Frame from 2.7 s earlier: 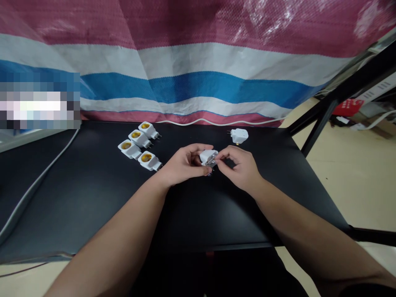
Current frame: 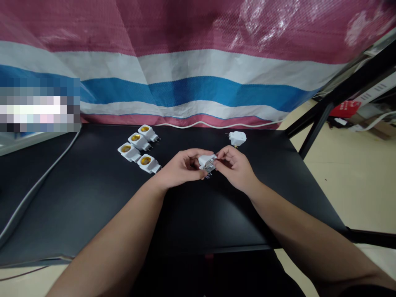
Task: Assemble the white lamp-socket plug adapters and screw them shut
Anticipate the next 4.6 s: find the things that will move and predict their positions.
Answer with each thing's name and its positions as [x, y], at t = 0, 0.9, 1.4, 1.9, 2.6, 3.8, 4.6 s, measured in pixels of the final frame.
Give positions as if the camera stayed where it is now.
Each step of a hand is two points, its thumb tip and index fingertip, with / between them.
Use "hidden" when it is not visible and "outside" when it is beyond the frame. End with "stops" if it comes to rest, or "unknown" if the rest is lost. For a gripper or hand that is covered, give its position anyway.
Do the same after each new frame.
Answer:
white lamp-socket adapter body with plug pins: [207, 163] [193, 143] [197, 147] [197, 148] [199, 151] [205, 158] [208, 160]
left hand: [209, 177]/[216, 156] [191, 148]/[193, 133] [194, 150]/[196, 136] [195, 151]/[196, 137] [200, 154]/[199, 141] [208, 162]/[208, 148] [210, 167]/[211, 152]
right hand: [212, 163]/[219, 161] [210, 167]/[200, 163] [205, 168]/[189, 167] [204, 170]/[199, 174] [210, 176]/[206, 182] [220, 162]/[221, 165] [216, 159]/[219, 161]

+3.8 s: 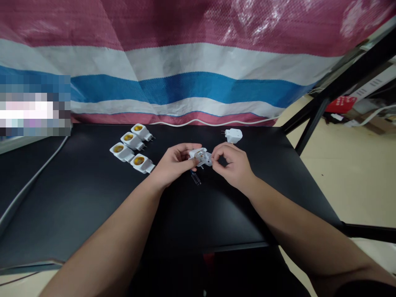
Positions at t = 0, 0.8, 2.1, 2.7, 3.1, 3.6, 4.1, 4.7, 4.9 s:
left hand: [203, 161]/[203, 147] [205, 166]/[206, 150] [205, 165]/[208, 152] [206, 176]/[209, 153] [205, 174]/[209, 154] [202, 165]/[201, 146] [200, 163]/[202, 145] [200, 166]/[203, 149] [198, 166]/[204, 150]
right hand: [215, 160]/[216, 163] [211, 158]/[214, 160] [206, 161]/[213, 157] [204, 161]/[210, 156] [203, 161]/[210, 158] [205, 161]/[208, 158] [206, 164]/[205, 157] [206, 161]/[204, 156] [205, 161]/[207, 155]

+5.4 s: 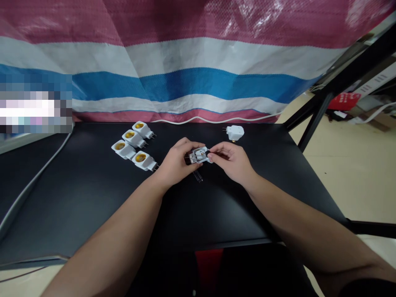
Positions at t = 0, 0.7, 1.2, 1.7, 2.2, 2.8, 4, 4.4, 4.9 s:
white lamp-socket adapter body with plug pins: [200, 155] [204, 157] [208, 151] stops
left hand: [200, 164]/[206, 147] [205, 166]/[211, 149] [206, 164]/[203, 145] [205, 158]/[202, 150] [207, 162]/[199, 155] [204, 158]/[196, 157] [201, 154]/[199, 151] stops
right hand: [205, 157]/[209, 153] [208, 155]/[215, 155] [212, 149]/[220, 150] stops

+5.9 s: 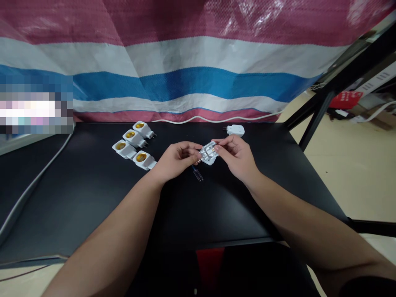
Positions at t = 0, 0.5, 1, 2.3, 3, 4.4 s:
white lamp-socket adapter body with plug pins: [209, 152] [208, 156] [204, 145] [206, 148] stops
left hand: [204, 158]/[204, 150] [206, 169]/[210, 142] [205, 157]/[202, 134] [207, 162]/[204, 139] stops
right hand: [213, 147]/[219, 147] [212, 149]/[214, 149] [205, 156]/[211, 157] [204, 161]/[219, 160] stops

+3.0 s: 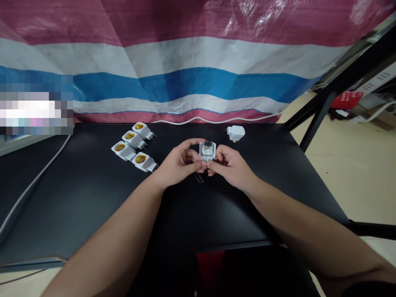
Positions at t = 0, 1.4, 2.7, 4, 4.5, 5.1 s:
white lamp-socket adapter body with plug pins: [207, 152] [205, 150] [199, 148] [204, 158] [206, 153] [206, 151]
white adapter back cover: hidden hidden [217, 144] [207, 156] stops
left hand: [207, 165]/[206, 142] [206, 164]/[205, 140] [199, 151]/[193, 146] [205, 158]/[199, 156] [202, 157]/[199, 152] [205, 159]/[202, 146]
right hand: [206, 164]/[222, 161] [206, 163]/[219, 161] [220, 154]/[219, 143] [212, 163]/[206, 156] [209, 156]/[210, 148] [209, 151]/[207, 148]

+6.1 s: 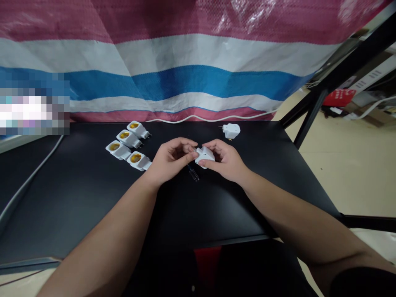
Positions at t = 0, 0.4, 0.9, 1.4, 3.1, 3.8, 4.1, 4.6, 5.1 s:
white lamp-socket adapter body with plug pins: [205, 155] [205, 156] [205, 157] [205, 157] [186, 160] [186, 162] [185, 162] [163, 147] [168, 146]
white adapter back cover: [204, 157] [204, 157] [204, 157] [204, 158] [190, 160] [190, 163] [188, 163] [167, 147] [171, 145]
small dark-handled screwdriver: [192, 172] [192, 172] [192, 172] [192, 172] [192, 172] [192, 172] [192, 172] [185, 163] [205, 142]
left hand: [201, 155]/[198, 148] [199, 151]/[197, 151] [199, 152]/[197, 151] [198, 153]/[197, 151] [190, 160]/[198, 151] [188, 162]/[199, 153] [186, 161]/[198, 152] [165, 134]/[170, 133] [164, 123]/[173, 131]

